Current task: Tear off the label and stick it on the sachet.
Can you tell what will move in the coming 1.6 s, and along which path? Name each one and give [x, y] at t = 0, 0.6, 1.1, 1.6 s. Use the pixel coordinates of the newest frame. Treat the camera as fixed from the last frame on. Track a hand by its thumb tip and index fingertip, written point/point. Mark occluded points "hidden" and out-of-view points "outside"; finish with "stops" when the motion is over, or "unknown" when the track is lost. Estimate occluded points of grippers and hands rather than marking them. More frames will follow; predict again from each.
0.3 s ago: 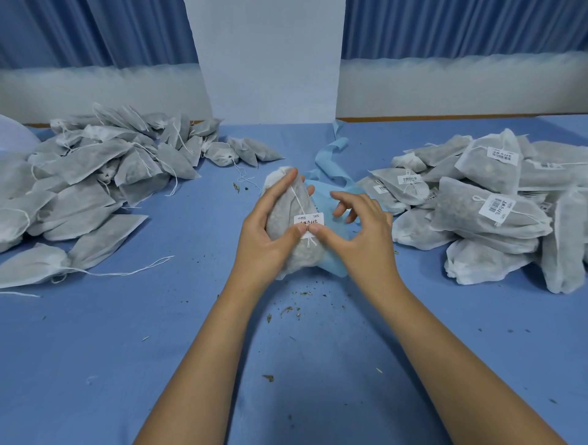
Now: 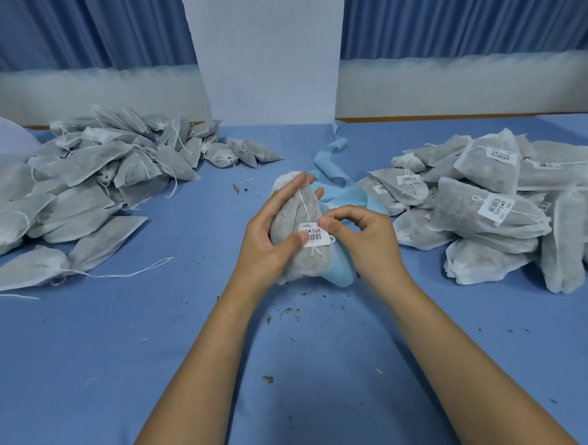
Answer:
white mesh sachet with barcode label: [300, 228] [290, 145] [423, 118] [542, 150]
left hand: [308, 232]/[308, 178] [284, 152]/[293, 113] [408, 110]/[398, 70] [432, 218]/[440, 189]
right hand: [317, 221]/[320, 222] [307, 170]/[312, 159] [426, 142]/[419, 151] [489, 168]/[486, 168]

